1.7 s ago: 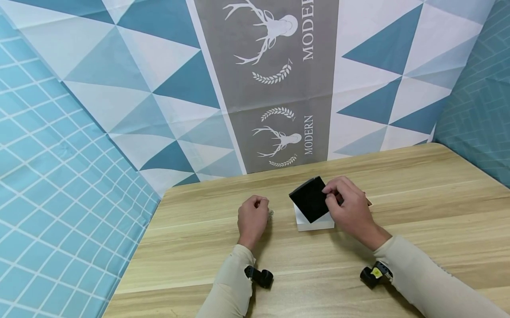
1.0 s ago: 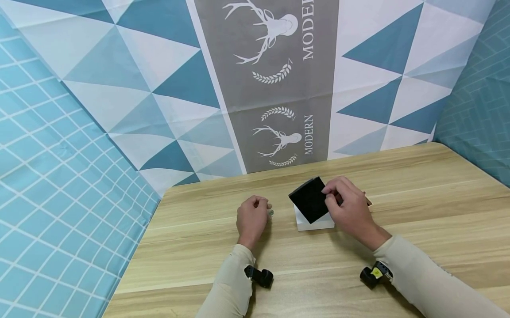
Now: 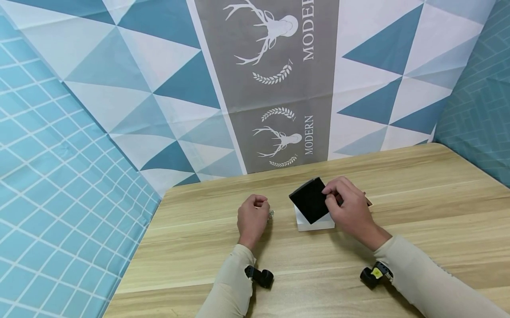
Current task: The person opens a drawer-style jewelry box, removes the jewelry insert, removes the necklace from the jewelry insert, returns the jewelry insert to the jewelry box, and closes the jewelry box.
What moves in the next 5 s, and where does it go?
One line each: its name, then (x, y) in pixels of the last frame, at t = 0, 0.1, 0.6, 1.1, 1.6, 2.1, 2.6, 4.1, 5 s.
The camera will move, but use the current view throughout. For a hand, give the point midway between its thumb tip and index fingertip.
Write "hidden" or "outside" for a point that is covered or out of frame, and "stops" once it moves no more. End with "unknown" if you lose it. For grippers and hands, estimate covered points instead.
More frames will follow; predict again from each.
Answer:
black foam jewelry insert: (310, 201) (310, 201) (310, 200) (313, 196) (320, 189) (326, 187) (331, 184) (341, 181) (345, 182)
left hand: (262, 202) (262, 203) (261, 202) (262, 202) (263, 201) (263, 199) (266, 201) (283, 211) (284, 211)
right hand: (325, 195) (325, 195) (325, 195) (330, 191) (336, 185) (343, 182) (347, 180) (356, 176) (361, 175)

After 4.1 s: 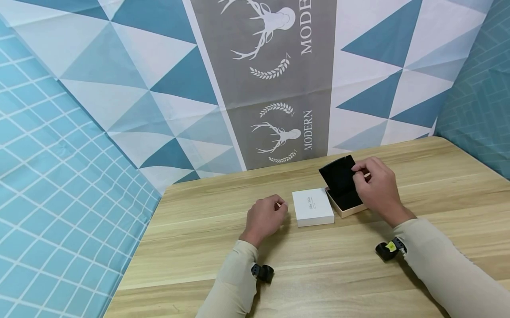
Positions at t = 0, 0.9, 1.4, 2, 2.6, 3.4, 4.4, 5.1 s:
black foam jewelry insert: (340, 177) (345, 177) (345, 177) (346, 178) (347, 182) (347, 185) (346, 189) (346, 191)
right hand: (355, 171) (360, 170) (360, 171) (361, 172) (361, 174) (360, 178) (359, 181) (359, 182)

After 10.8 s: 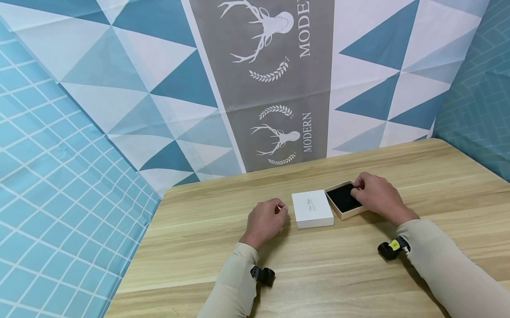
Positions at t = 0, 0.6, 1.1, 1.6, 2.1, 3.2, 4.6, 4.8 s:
left hand: (282, 211) (283, 211) (283, 212) (287, 208) (293, 211) (298, 215) stops

